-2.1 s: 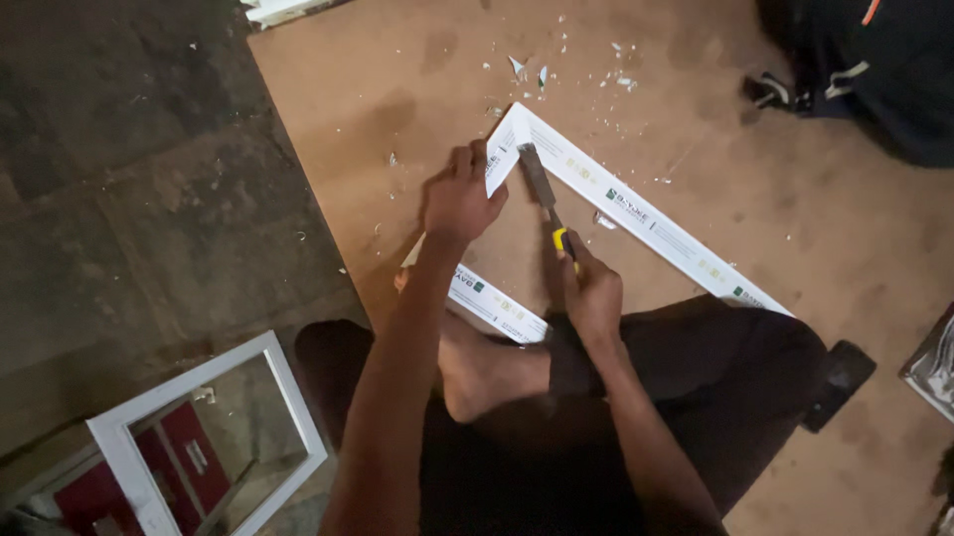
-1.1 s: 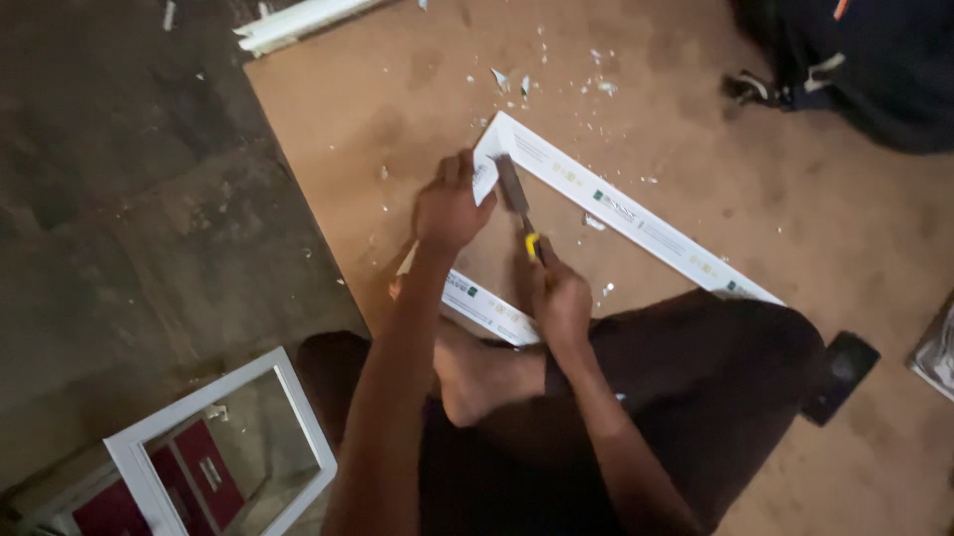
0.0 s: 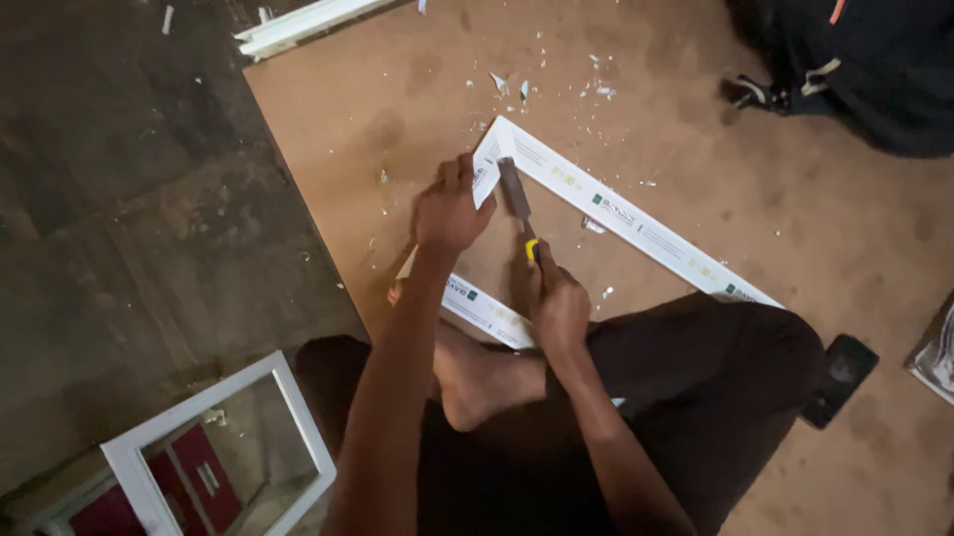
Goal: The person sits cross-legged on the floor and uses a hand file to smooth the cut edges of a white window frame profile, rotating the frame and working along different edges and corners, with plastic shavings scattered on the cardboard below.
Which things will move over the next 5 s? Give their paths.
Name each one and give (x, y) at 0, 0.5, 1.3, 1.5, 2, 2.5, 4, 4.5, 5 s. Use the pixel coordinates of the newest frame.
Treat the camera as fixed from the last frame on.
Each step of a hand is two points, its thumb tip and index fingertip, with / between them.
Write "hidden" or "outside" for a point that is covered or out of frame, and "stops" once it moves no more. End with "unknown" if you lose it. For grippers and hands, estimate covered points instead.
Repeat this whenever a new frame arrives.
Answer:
white plastic window frame with printed film: (605, 207) (602, 206) (602, 205) (603, 206) (602, 203) (602, 204) (591, 212) (692, 250) (678, 258)
flat file with yellow and black handle: (531, 238) (528, 238) (526, 237) (521, 236) (523, 234) (520, 217) (650, 236) stops
left hand: (489, 197)/(466, 155) (487, 196)/(464, 157) (487, 196)/(463, 153) (488, 195)/(465, 155) (488, 193)/(463, 155) (488, 199)/(464, 156) (444, 140)/(442, 140) (463, 174)/(466, 157) (442, 200)/(445, 185)
right hand: (536, 269)/(543, 244) (530, 269)/(539, 242) (526, 265)/(536, 235) (526, 261)/(532, 231) (524, 259)/(532, 229) (518, 238)/(530, 210) (604, 237)/(633, 202) (716, 272)/(773, 207) (706, 266)/(748, 194)

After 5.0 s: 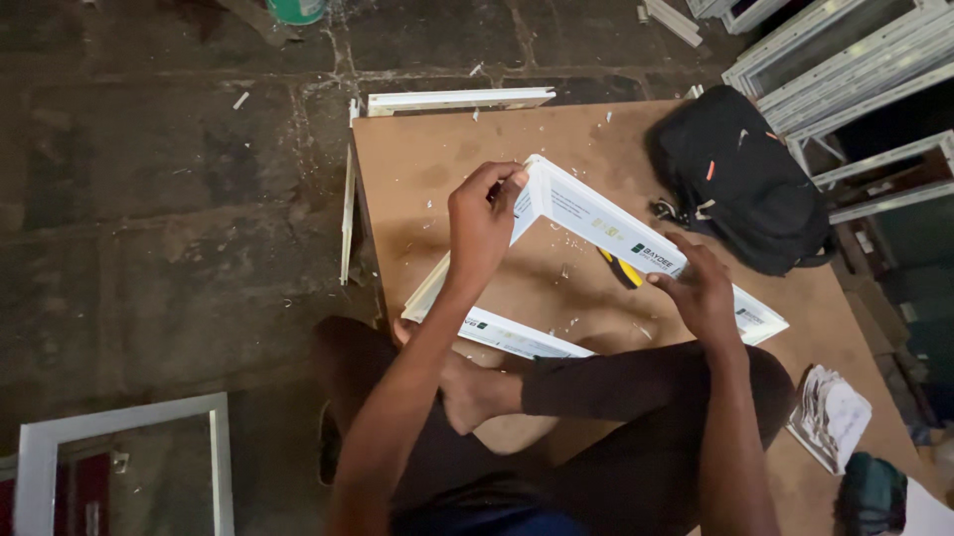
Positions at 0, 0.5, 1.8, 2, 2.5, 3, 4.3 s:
white plastic window frame with printed film: (634, 247) (567, 253) (552, 283) stops
flat file with yellow and black handle: (616, 266) (616, 266) (528, 275) (528, 272) (527, 268) (525, 262) (523, 256)
left hand: (521, 175)/(521, 172) (487, 185)/(482, 176) (470, 237)/(466, 222) stops
right hand: (645, 280)/(668, 233) (575, 267)/(587, 257) (538, 330)/(542, 310) (537, 329)/(540, 308) (536, 324)/(538, 304) (533, 319)/(535, 299) (528, 312)/(532, 292)

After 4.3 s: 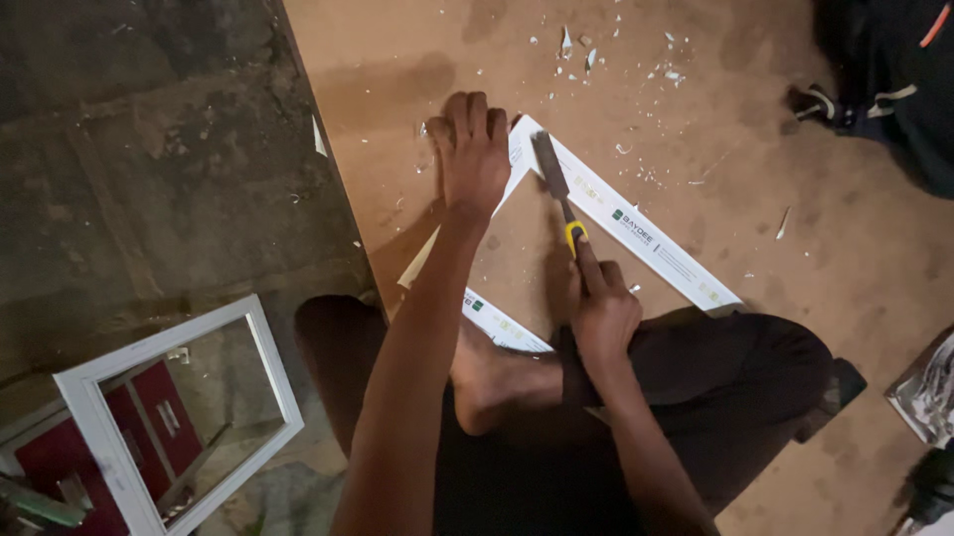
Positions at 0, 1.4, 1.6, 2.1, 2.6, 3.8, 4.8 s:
flat file with yellow and black handle: (572, 225) (569, 203) (569, 233) (557, 236) (551, 236) (544, 225) (686, 205)
right hand: (576, 268)/(583, 241) (573, 249)/(580, 220) (571, 269)/(579, 241) (561, 276)/(570, 249) (556, 272)/(566, 247) (546, 268)/(556, 240) (689, 244)/(687, 223)

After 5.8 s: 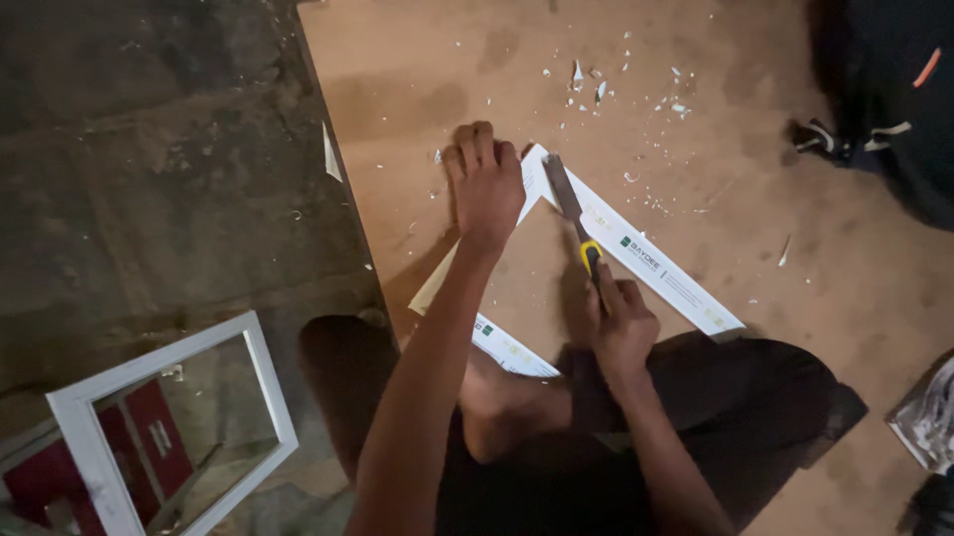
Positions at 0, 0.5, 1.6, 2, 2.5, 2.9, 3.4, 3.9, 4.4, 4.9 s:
white plastic window frame with printed film: (625, 241) (624, 239) (606, 231) (630, 246) (619, 232) (620, 234) (633, 245) stops
flat file with yellow and black handle: (586, 244) (583, 241) (630, 258) (623, 261) (602, 254) (598, 253) (590, 263) (561, 356) (607, 371) (761, 343)
left hand: (508, 164)/(495, 148) (507, 164)/(494, 146) (473, 134)/(469, 140) (504, 147)/(508, 140) (492, 144)/(498, 139) (498, 144)/(500, 145) (480, 193)/(484, 177) (483, 278)/(508, 281) (459, 289)/(480, 282) (473, 250)/(470, 205)
right hand: (592, 289)/(602, 263) (587, 278)/(597, 253) (642, 298)/(623, 303) (638, 303)/(614, 313) (619, 295)/(597, 292) (615, 294)/(594, 289) (602, 305)/(592, 288) (572, 388)/(587, 363) (586, 391)/(589, 351) (755, 269)/(725, 259)

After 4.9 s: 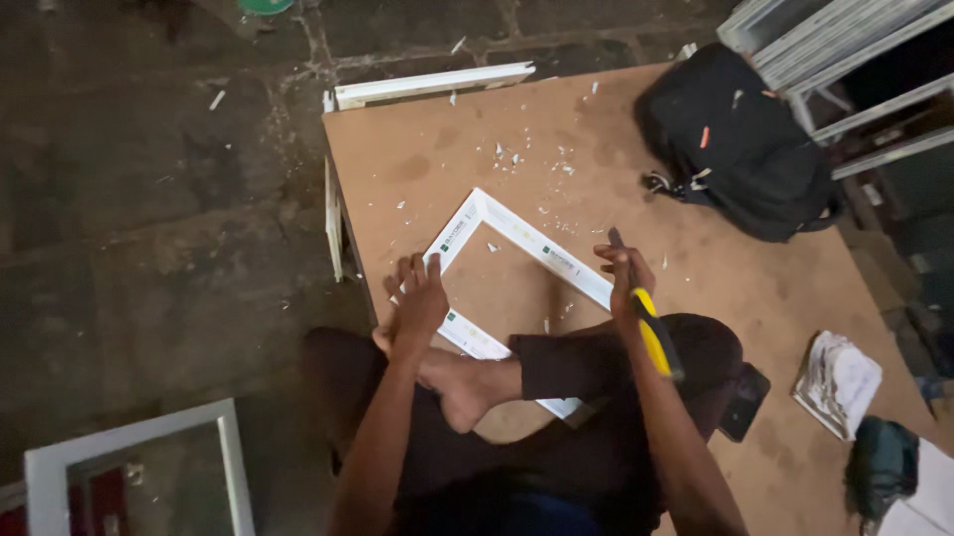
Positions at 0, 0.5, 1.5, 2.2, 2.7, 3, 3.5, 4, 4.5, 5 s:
white plastic window frame with printed film: (552, 256) (566, 230) hidden (612, 269) (569, 309) (585, 282) (589, 277) (588, 277) (588, 281) (573, 278)
flat file with yellow and black handle: (642, 302) outside outside outside (680, 292) (653, 189) (618, 163) (616, 158) (623, 174) (683, 277)
left hand: (438, 285)/(433, 249) (490, 275)/(430, 241) unknown
right hand: (621, 247)/(606, 251) (812, 492)/(788, 452) outside (785, 463)/(783, 441) (624, 274)/(619, 267) (598, 191)/(595, 192) (578, 179)/(579, 183) (571, 175)/(573, 178) (579, 193)/(580, 195) (631, 245)/(626, 242)

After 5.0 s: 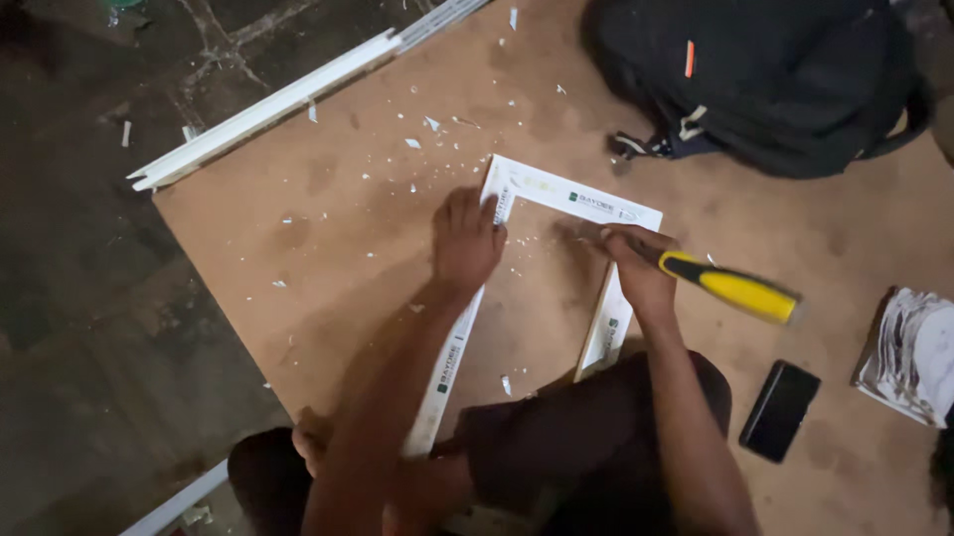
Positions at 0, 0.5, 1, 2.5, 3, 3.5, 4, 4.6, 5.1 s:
white plastic window frame with printed film: (537, 298) (529, 312) (529, 308) (527, 306) (528, 302) (530, 305) (544, 280) stops
flat file with yellow and black handle: (686, 266) (659, 235) (652, 229) (648, 221) (646, 220) (647, 221) (595, 151) (555, 107) (558, 137)
left hand: (503, 229)/(493, 194) (495, 192)/(495, 192) (499, 193)/(497, 190) (482, 145)/(478, 141) (499, 192)/(496, 185) (443, 125)/(441, 120) (490, 193)/(471, 182) (494, 199)/(477, 186) (485, 203)/(474, 186)
right hand: (608, 233)/(602, 227) (601, 199)/(595, 193) (596, 194)/(588, 188) (593, 185)/(586, 180) (592, 184)/(583, 178) (589, 186)/(582, 181) (522, 161)/(517, 158) (488, 141)/(496, 152) (508, 178)/(516, 181)

